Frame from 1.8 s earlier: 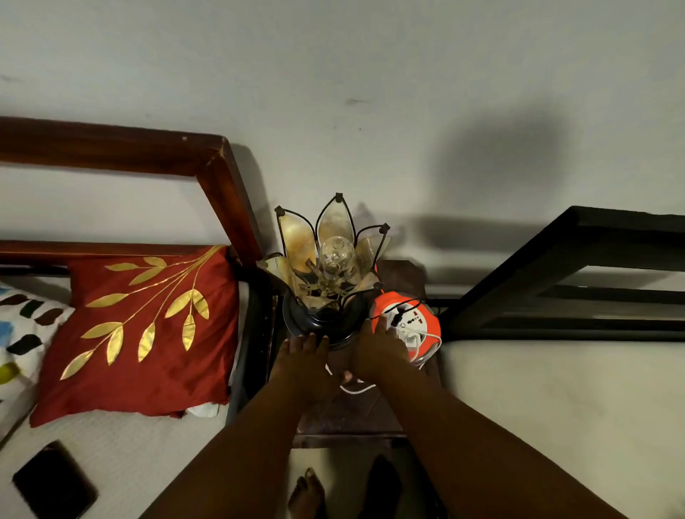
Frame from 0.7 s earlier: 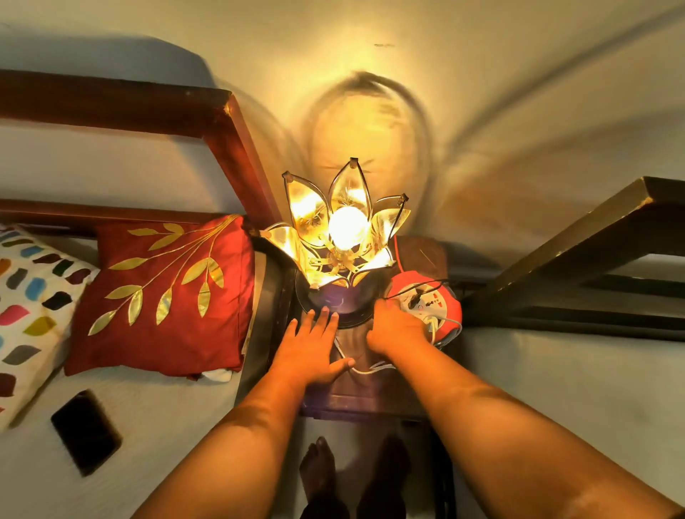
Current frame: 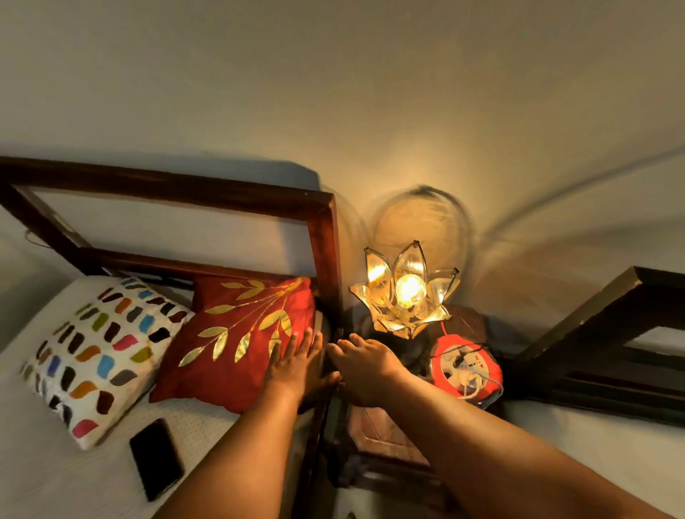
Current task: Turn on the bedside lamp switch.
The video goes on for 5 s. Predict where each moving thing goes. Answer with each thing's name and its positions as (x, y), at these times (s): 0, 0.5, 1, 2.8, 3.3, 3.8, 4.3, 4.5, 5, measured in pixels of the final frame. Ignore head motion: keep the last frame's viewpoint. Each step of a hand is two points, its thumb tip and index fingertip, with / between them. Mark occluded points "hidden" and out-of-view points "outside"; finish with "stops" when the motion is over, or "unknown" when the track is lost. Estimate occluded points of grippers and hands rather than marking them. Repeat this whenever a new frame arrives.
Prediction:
left hand: (344, 366)/(318, 327) (358, 236)/(326, 169) (645, 101)/outside unknown
right hand: (334, 375)/(328, 338) (351, 243)/(342, 175) (603, 113)/outside unknown

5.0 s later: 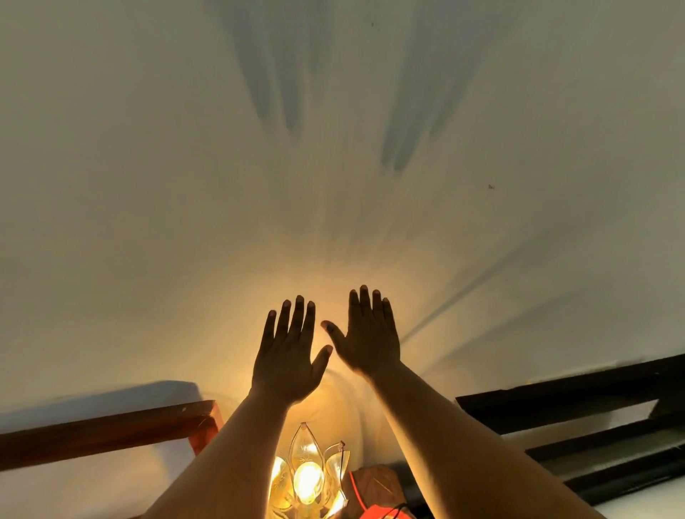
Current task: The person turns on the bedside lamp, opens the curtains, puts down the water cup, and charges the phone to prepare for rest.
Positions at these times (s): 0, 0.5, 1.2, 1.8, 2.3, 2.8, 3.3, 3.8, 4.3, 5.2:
left hand: (329, 344)/(309, 304) (319, 389)/(292, 346) outside unknown
right hand: (326, 319)/(356, 287) (312, 360)/(333, 319) outside unknown

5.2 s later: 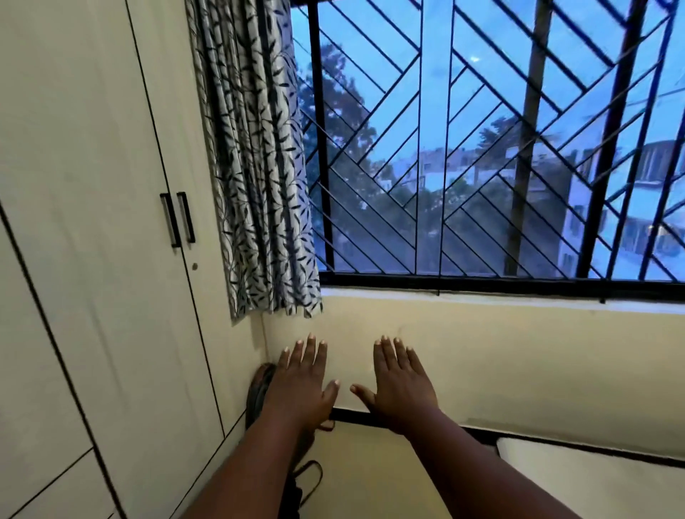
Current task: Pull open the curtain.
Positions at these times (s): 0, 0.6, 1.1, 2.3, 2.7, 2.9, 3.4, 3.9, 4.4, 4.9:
grey leaf-patterned curtain panel: (280, 166) (280, 166) (280, 166) (283, 113) (331, 95) (358, 86) (446, 64) (482, 29) (477, 28) (459, 33)
left hand: (335, 374)/(320, 333) (321, 263)/(303, 234) (307, 194)/(289, 170) (284, 142)/(275, 124) (342, 120)/(343, 103) (402, 104)/(407, 83) (524, 101)/(538, 77) (548, 110)/(561, 97) (510, 59)/(504, 63) (464, 69)/(438, 48)
right hand: (354, 379)/(380, 336) (328, 260)/(343, 229) (313, 199)/(322, 173) (315, 152)/(306, 127) (384, 126)/(377, 102) (435, 111)/(430, 89) (559, 107)/(560, 85) (614, 110)/(620, 102) (535, 81)/(550, 77) (502, 81)/(516, 50)

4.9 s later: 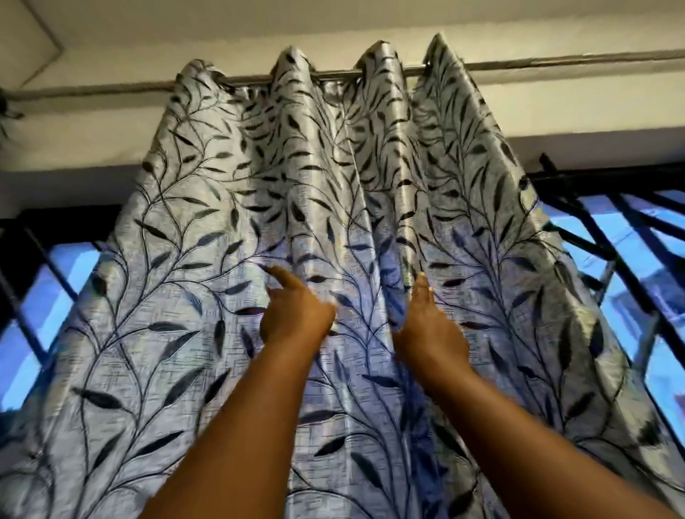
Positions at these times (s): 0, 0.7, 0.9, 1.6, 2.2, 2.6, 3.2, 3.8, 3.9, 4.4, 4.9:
grey leaf-patterned curtain panel: (337, 278) (395, 274) (382, 261) stops
grey leaf-patterned curtain panel: (5, 112) (5, 112) (5, 112) (5, 112) (5, 112) outside outside (54, 318) (43, 311) outside (19, 300)
left hand: (331, 302)/(270, 262) (411, 260)/(397, 275) (319, 231)/(277, 206) (170, 443)/(167, 451) outside outside outside (94, 419)/(103, 417) (100, 394)/(101, 390) (6, 346)/outside (22, 307)/(19, 264)
right hand: (413, 327)/(424, 273) (459, 308)/(474, 270) (352, 293)/(392, 243) (233, 341)/(259, 278) outside outside outside (143, 401)/(158, 396) (126, 393)/(143, 388) (71, 294)/(104, 231) (154, 239)/(158, 205)

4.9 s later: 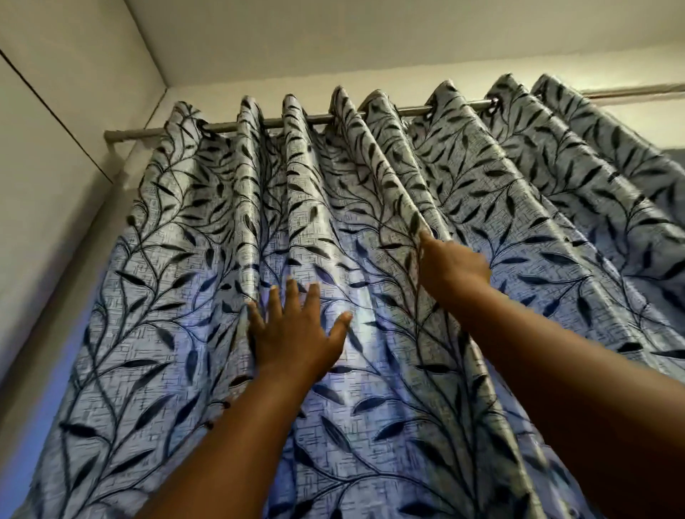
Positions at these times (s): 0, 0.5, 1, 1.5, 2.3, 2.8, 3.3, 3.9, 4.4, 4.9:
grey leaf-patterned curtain panel: (268, 310) (297, 302) (323, 302) (334, 363) (224, 326) (226, 334) (227, 341) (274, 394) stops
left hand: (347, 310)/(312, 276) (448, 296)/(410, 258) (474, 286)/(435, 248) (250, 269)/(212, 246) (44, 399)/(26, 414) unknown
right hand: (438, 249)/(424, 221) (460, 238)/(452, 230) (486, 260)/(477, 240) (281, 281)/(305, 235) (74, 345)/(125, 297) unknown

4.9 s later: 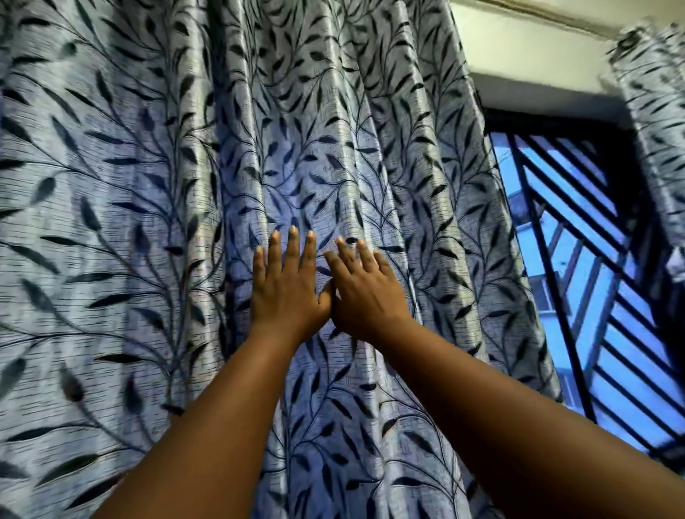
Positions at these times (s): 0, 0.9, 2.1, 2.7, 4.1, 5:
grey leaf-patterned curtain panel: (385, 235) (400, 224) (408, 187) (367, 263) hidden hidden
grey leaf-patterned curtain panel: (656, 134) (656, 134) (656, 134) (656, 134) (656, 134) outside
left hand: (331, 276)/(305, 226) (265, 282)/(267, 256) (384, 224)/(375, 183) (391, 233)/(392, 200) (623, 274)/(610, 250) (673, 244)/(663, 220)
right hand: (331, 286)/(332, 244) (263, 308)/(257, 296) (413, 250)/(403, 243) (388, 251)/(387, 244) (622, 279)/(636, 256) outside

